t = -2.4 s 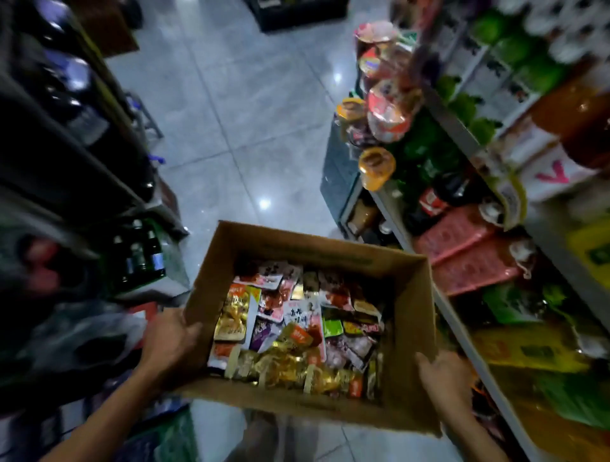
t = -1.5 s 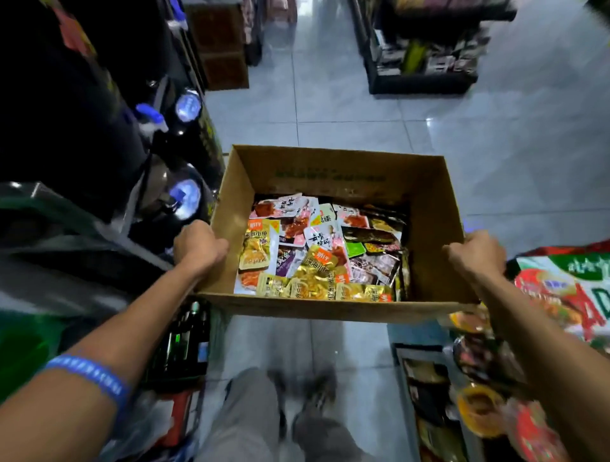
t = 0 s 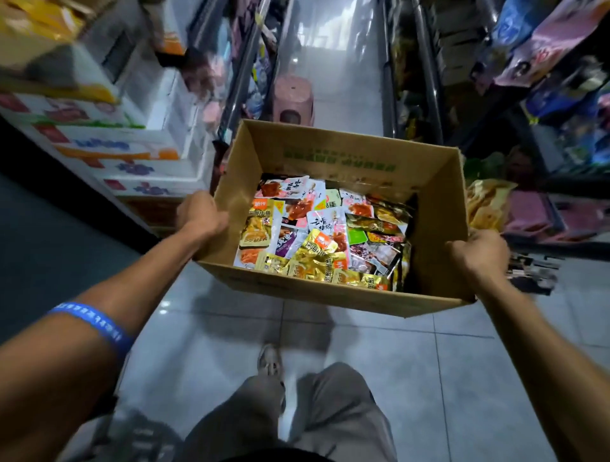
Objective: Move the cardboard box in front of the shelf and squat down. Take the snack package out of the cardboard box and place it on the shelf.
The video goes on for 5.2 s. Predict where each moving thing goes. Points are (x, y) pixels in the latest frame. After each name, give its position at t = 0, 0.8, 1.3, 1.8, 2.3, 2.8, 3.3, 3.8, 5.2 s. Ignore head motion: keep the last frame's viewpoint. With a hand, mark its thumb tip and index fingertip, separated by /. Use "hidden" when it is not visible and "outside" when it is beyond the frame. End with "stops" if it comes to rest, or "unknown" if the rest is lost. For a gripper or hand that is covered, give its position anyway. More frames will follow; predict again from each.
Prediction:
open brown cardboard box: (335, 224) (360, 6) outside outside outside outside (375, 63) (369, 97) (369, 91)
left hand: (230, 206)/(222, 209) (298, 7)/(291, 8) outside outside outside outside (367, 44)/(365, 44) (363, 79)/(360, 76) (365, 92)/(370, 97)
right hand: (451, 235)/(454, 246) (428, 11)/(429, 11) outside outside outside (391, 5)/(388, 3) (374, 87)/(371, 87) (364, 120)/(363, 123) (360, 109)/(363, 111)

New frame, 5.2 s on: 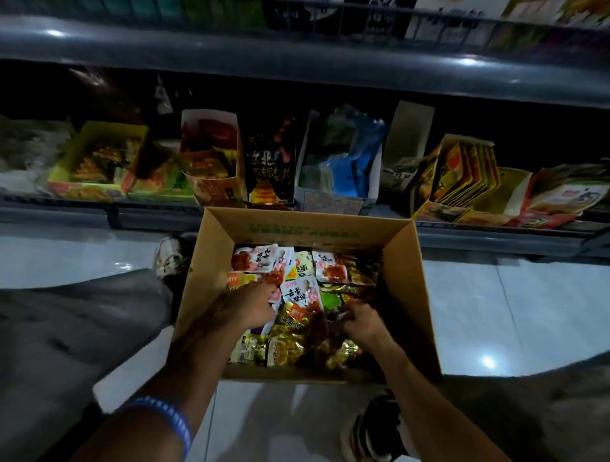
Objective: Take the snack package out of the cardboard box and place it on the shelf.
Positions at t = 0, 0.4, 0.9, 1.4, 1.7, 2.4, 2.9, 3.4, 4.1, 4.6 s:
white and pink snack packets: (301, 296) (292, 294) (304, 286) (317, 288) (307, 260) (349, 249) (334, 251) (343, 244) (249, 259) (270, 248)
left hand: (267, 305)/(277, 286) (259, 259)/(263, 245) (269, 301)/(280, 259) (290, 285)/(292, 257) (302, 252)/(297, 249) (308, 237)/(316, 238) (315, 260)/(311, 240) (301, 245)/(308, 239) (255, 255)/(252, 245) (279, 240)/(280, 228)
right hand: (332, 323)/(333, 313) (293, 313)/(297, 309) (326, 299)/(326, 292) (335, 294)/(337, 289) (321, 260)/(319, 257) (372, 251)/(367, 243) (358, 250)/(360, 242) (371, 250)/(374, 241) (301, 305)/(302, 299) (333, 237)/(338, 238)

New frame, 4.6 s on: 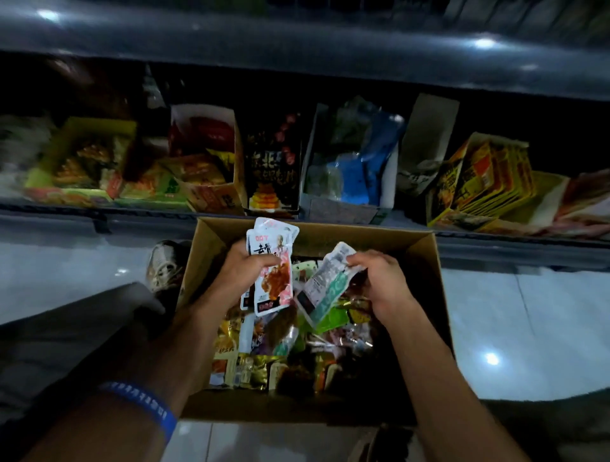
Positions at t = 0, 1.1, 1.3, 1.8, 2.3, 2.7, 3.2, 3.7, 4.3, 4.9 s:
white and pink snack packets: (272, 265) (89, 48) outside outside outside outside outside outside outside outside
white and teal snack packet: (326, 283) (234, 45) outside outside outside outside outside outside hidden hidden
left hand: (283, 255)/(283, 242) (139, 26)/outside outside outside outside outside outside outside outside outside
right hand: (343, 255)/(349, 256) outside outside outside outside outside outside outside outside outside

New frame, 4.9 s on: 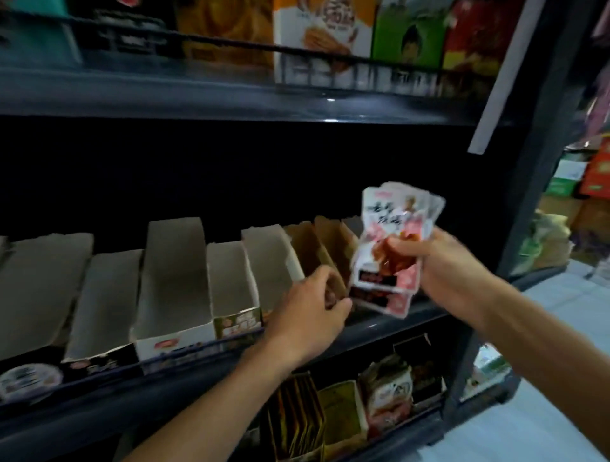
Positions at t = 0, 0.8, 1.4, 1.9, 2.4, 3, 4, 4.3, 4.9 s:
white and pink snack packets: (393, 248) (362, 218) (358, 229) stops
left hand: (352, 291)/(347, 276) (382, 285)/(391, 263) (379, 293)/(392, 262) (374, 297)/(390, 263) (313, 318)/(319, 268) outside outside outside outside
right hand: (387, 251)/(384, 234) (364, 240)/(359, 224) (368, 224)/(366, 219) (365, 243)/(375, 230) (371, 269)/(383, 244) outside outside outside outside

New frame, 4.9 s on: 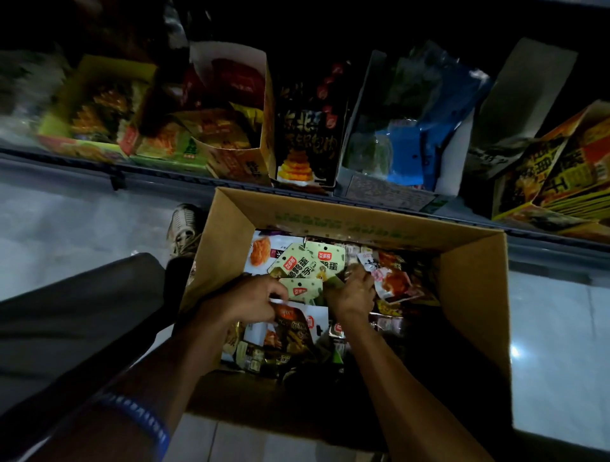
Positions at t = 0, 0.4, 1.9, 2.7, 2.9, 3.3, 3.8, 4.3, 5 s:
green snack packets: (309, 270) (300, 267) (565, 281) outside outside hidden hidden hidden outside
left hand: (277, 313)/(290, 300) (292, 306)/(289, 305) outside/(522, 163) outside/(596, 77) outside unknown
right hand: (327, 286)/(345, 272) (317, 282)/(315, 283) outside/(609, 195) outside (576, 153)/(558, 88) unknown

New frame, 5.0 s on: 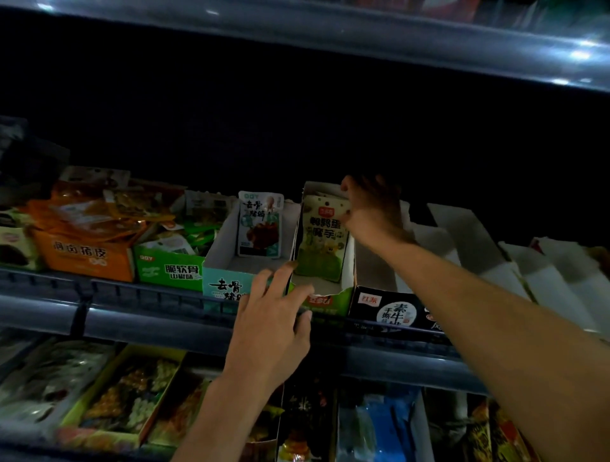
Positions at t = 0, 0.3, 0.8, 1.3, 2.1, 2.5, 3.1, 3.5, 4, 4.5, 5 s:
left hand: (310, 306)/(313, 282) (308, 309)/(311, 287) (320, 353)/(313, 290) outside outside outside outside outside outside outside outside
right hand: (347, 216)/(344, 184) (338, 216)/(340, 207) (370, 318)/(382, 266) outside outside outside outside outside outside outside outside

